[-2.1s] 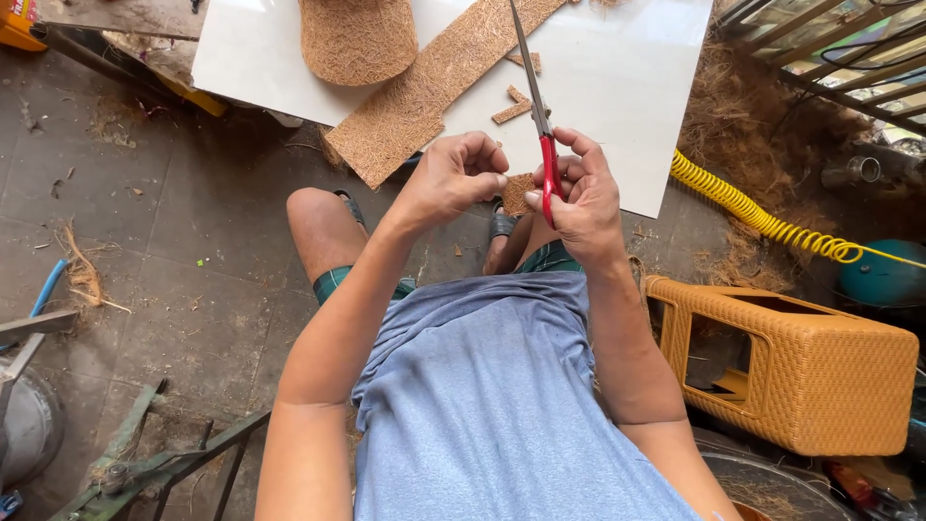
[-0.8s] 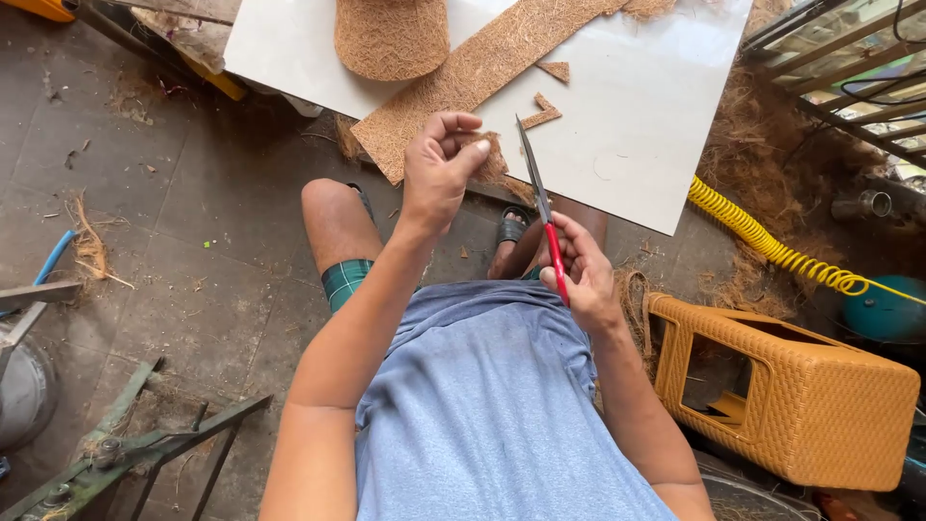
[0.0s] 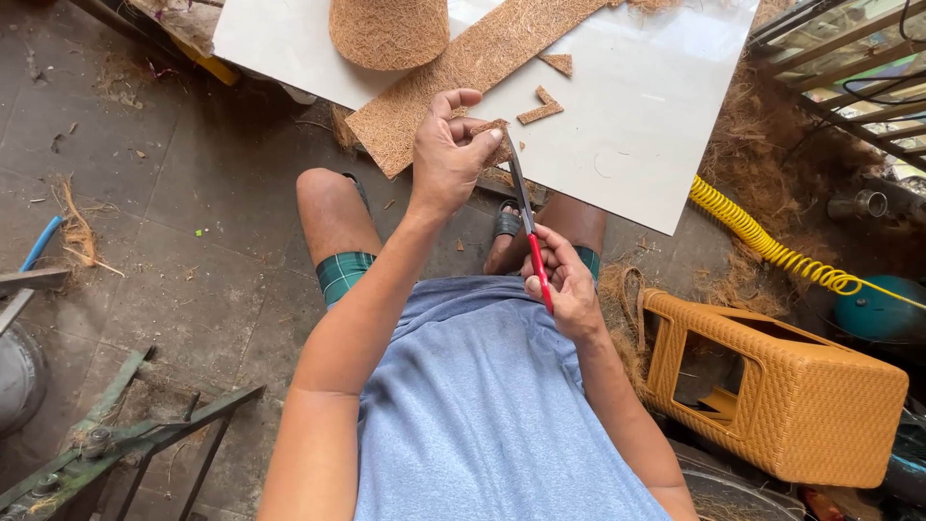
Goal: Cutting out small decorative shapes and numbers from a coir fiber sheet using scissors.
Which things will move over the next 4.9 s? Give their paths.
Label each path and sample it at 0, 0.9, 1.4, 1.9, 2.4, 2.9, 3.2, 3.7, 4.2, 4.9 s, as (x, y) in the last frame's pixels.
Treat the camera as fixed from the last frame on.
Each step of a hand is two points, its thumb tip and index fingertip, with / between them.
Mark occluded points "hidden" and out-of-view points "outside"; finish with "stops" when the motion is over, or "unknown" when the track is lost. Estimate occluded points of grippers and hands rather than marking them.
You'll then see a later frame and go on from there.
left hand: (499, 133)/(481, 101) (498, 134)/(481, 104) (499, 135)/(479, 108) (497, 137)/(478, 106) (498, 138)/(481, 109) (498, 138)/(483, 111) (497, 139)/(482, 111) (498, 141)/(483, 113) (498, 142)/(487, 121) (499, 141)/(490, 124)

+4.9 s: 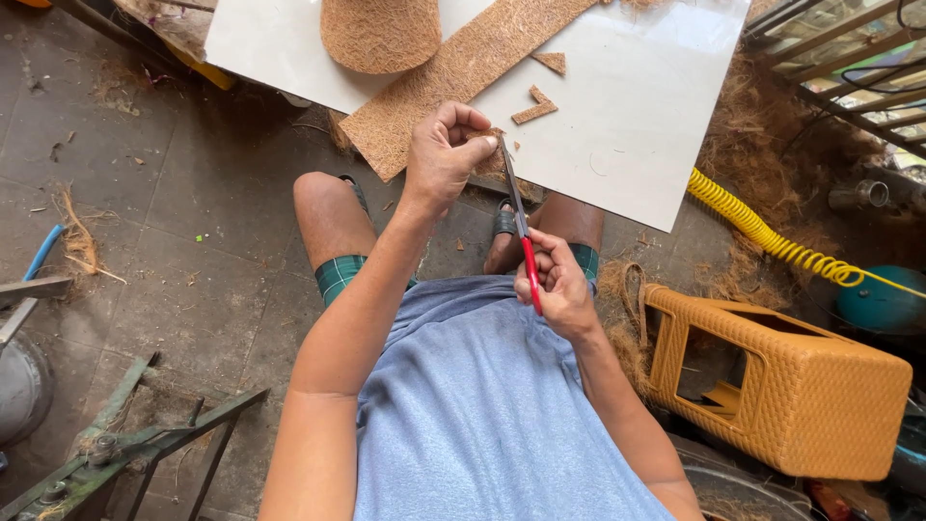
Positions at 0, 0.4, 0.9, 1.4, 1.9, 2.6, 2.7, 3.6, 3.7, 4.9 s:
red-handled scissors: (522, 230) (566, 227) (550, 223) (549, 224) (551, 225) (592, 224) (624, 200) (622, 111) stops
small coir workpiece: (491, 145) (492, 148) (490, 146) (489, 149) (492, 149) (493, 148) (502, 148) (513, 152) stops
left hand: (494, 141)/(486, 123) (498, 142)/(500, 121) (502, 146)/(505, 121) (499, 146)/(505, 125) (499, 146)/(505, 126) (497, 142)/(495, 125) (500, 140)/(493, 124) (516, 159)/(503, 136) (514, 160)/(503, 137) (513, 160)/(504, 130)
right hand: (512, 282)/(528, 230) (577, 288)/(575, 227) (560, 280)/(556, 225) (559, 280)/(555, 225) (559, 282)/(558, 229) (593, 285)/(604, 222) (609, 262)/(637, 208) (521, 151)/(517, 153) (524, 151)/(519, 158) (527, 151)/(522, 162)

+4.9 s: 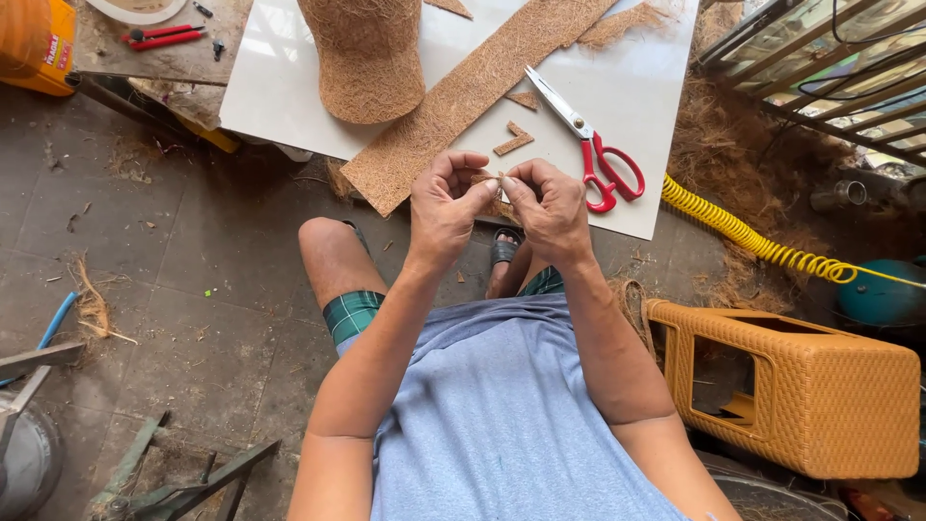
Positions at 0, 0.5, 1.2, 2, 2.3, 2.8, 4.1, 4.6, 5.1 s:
red-handled scissors: (586, 133) (586, 132) (538, 237) (526, 249) (525, 249) (528, 248) (565, 234) (530, 227) (574, 167)
small coir workpiece: (496, 179) (484, 173) (466, 152) (468, 157) (467, 158) (469, 159) (463, 158) (474, 165) (482, 169)
left hand: (497, 184)/(485, 159) (483, 174)/(473, 145) (475, 160)/(471, 134) (474, 166)/(475, 141) (475, 168)/(475, 142) (475, 169)/(475, 143) (467, 165)/(457, 148) (478, 168)/(460, 160) (483, 167)/(470, 154)
right hand: (508, 175)/(504, 185) (599, 196)/(609, 155) (552, 296)/(551, 243) (540, 302)/(534, 252) (540, 301)/(534, 252) (539, 300)/(534, 251) (571, 289)/(578, 232) (530, 283)/(544, 224) (571, 219)/(592, 183)

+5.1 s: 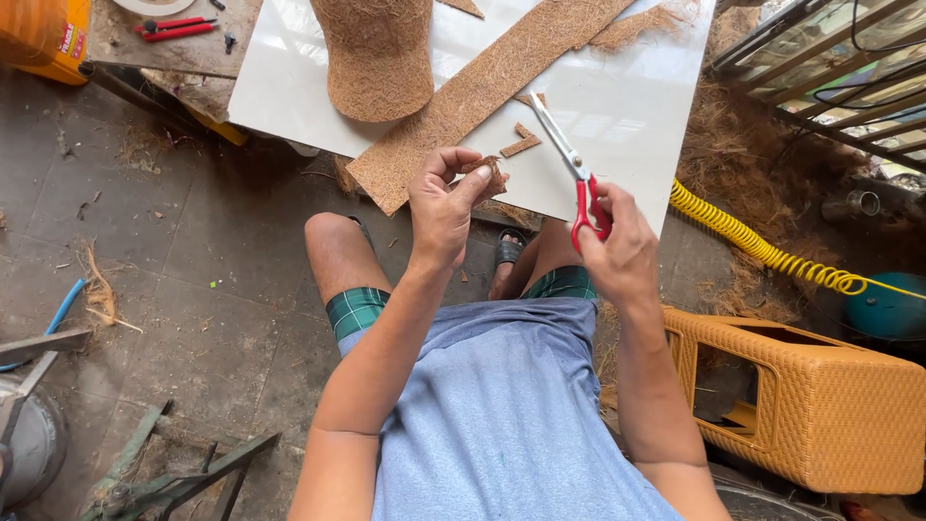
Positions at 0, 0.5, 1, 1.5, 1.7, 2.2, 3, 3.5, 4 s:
red-handled scissors: (580, 171) (585, 145) stops
small coir workpiece: (488, 171) (506, 177) (521, 180) (507, 180) (514, 183) (524, 175) (524, 177) (542, 159) (528, 155)
left hand: (489, 169)/(476, 156) (499, 173)/(489, 163) (517, 185)/(509, 174) (501, 174)/(491, 165) (503, 184)/(498, 171) (483, 187)/(491, 158) (514, 180)/(495, 146) (529, 174)/(514, 139) (518, 167)/(507, 140)
right hand: (576, 223)/(598, 187) (587, 201)/(589, 179) (521, 177)/(519, 175) (577, 168)/(573, 174) (564, 187)/(552, 178) (533, 192)/(547, 168) (545, 185)/(546, 187) (559, 170)/(556, 178) (602, 200)/(609, 170)

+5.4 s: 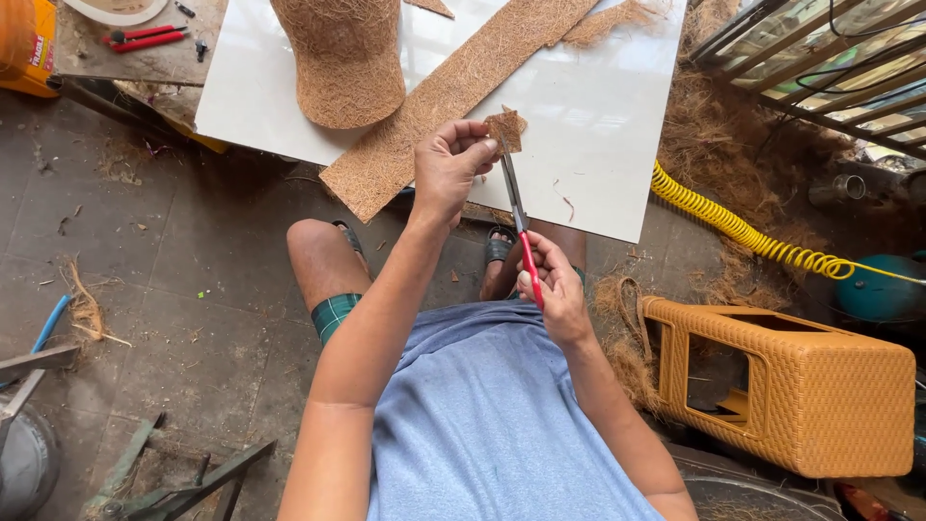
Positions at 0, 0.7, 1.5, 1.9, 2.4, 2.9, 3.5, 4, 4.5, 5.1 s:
red-handled scissors: (519, 221) (515, 211) (515, 212) (514, 212) (512, 212) (513, 212) (514, 215) (515, 215) (514, 216) (531, 206)

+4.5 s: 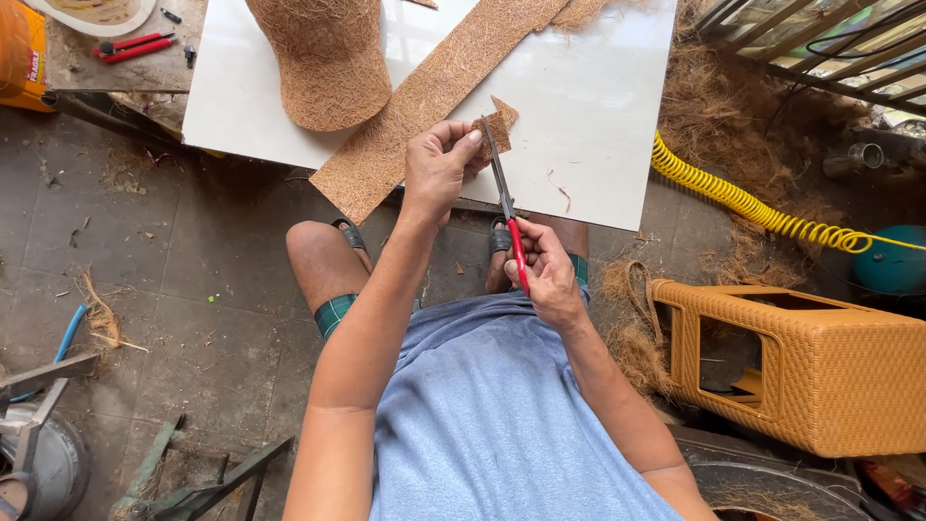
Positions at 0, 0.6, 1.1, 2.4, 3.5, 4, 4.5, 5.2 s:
red-handled scissors: (508, 210) (525, 199) (615, 154) (601, 139) stops
small coir workpiece: (491, 133) (478, 133) (481, 133) (499, 165) (470, 160) (464, 166) (474, 159) (468, 148)
coir number 7 cutout: hidden (494, 134) (494, 134) (494, 134) (496, 173) (498, 170) (492, 167) (491, 163)
rectangular coir offcut: hidden (509, 109) (596, 82) (577, 64) stops
left hand: (481, 133)/(481, 136) (476, 132)/(478, 130) (483, 145)/(474, 123) (482, 180)/(473, 154) (465, 176)/(462, 164) (449, 175)/(448, 168) (465, 182)/(468, 171) (463, 167)/(467, 160)
right hand: (506, 261)/(519, 217) (520, 252)/(534, 214) (599, 204)/(627, 171) (507, 162)/(506, 166) (505, 174)/(497, 159) (494, 183)/(512, 169) (503, 167)/(502, 155) (497, 148)/(503, 144)

